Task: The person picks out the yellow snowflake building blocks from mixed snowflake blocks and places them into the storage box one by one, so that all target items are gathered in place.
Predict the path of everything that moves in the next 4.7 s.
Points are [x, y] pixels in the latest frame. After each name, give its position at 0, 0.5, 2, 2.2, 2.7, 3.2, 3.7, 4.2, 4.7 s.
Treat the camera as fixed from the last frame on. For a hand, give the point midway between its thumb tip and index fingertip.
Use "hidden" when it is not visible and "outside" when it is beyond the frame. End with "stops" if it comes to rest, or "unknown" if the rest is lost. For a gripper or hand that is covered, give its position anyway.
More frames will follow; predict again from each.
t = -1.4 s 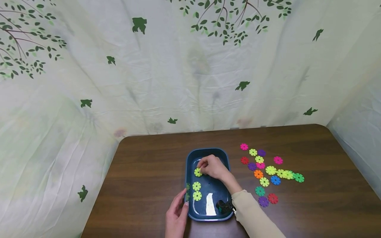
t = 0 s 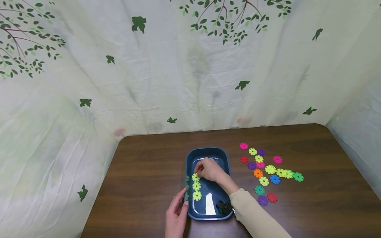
right hand: [190, 173] [191, 172] [195, 167] [197, 167] [207, 169] [219, 171] [234, 173] [246, 173] [249, 171]

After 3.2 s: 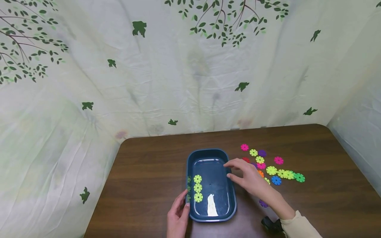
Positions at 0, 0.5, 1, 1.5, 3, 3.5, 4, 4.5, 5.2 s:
orange snowflake block: [261, 173] [261, 173] [261, 173] [261, 173] [260, 177] [260, 176] [259, 176] [258, 176] [254, 175]
right hand: [220, 172] [235, 174] [247, 174] [250, 172] [251, 178] [250, 178] [251, 178] [251, 177] [247, 174]

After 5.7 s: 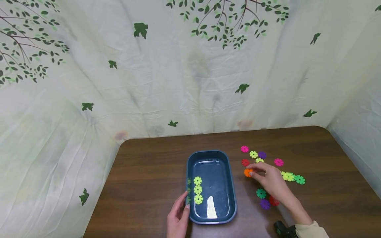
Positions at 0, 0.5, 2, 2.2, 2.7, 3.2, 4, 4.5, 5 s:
orange snowflake block: [248, 173] [241, 170] [218, 167] [215, 168] [210, 167] [208, 167] [222, 155] [236, 165] [239, 174]
right hand: [243, 172] [236, 168] [213, 165] [210, 165] [205, 165] [203, 164] [218, 153] [232, 162] [246, 162]

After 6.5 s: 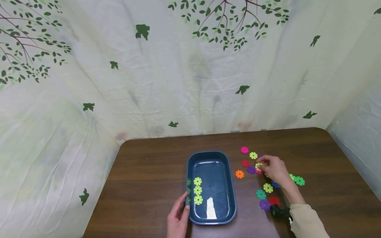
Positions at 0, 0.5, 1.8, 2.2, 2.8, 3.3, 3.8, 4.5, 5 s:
yellow snowflake block: [259, 167] [255, 167] [229, 157] [221, 159] [209, 162] [202, 165] [198, 170] [198, 172] [197, 173]
right hand: [252, 165] [248, 164] [226, 155] [218, 157] [206, 160] [198, 163] [194, 167] stops

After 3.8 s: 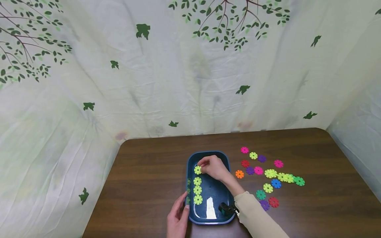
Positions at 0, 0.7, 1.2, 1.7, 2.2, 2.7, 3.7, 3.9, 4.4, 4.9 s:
right hand: [194, 167] [194, 169] [193, 167] [197, 163] [206, 166] [224, 171] [257, 173] [260, 172] stops

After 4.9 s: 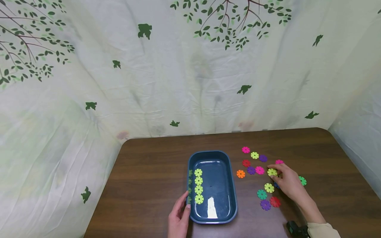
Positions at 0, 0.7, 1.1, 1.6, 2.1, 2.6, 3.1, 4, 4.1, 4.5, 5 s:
yellow snowflake block: [272, 173] [270, 172] [264, 170] [254, 170] [242, 166] [229, 165] [216, 161] [201, 161] [201, 161] [202, 164] [201, 165]
right hand: [263, 172] [264, 171] [259, 170] [250, 169] [237, 165] [225, 163] [211, 159] [198, 159] [198, 159] [198, 162] [198, 162]

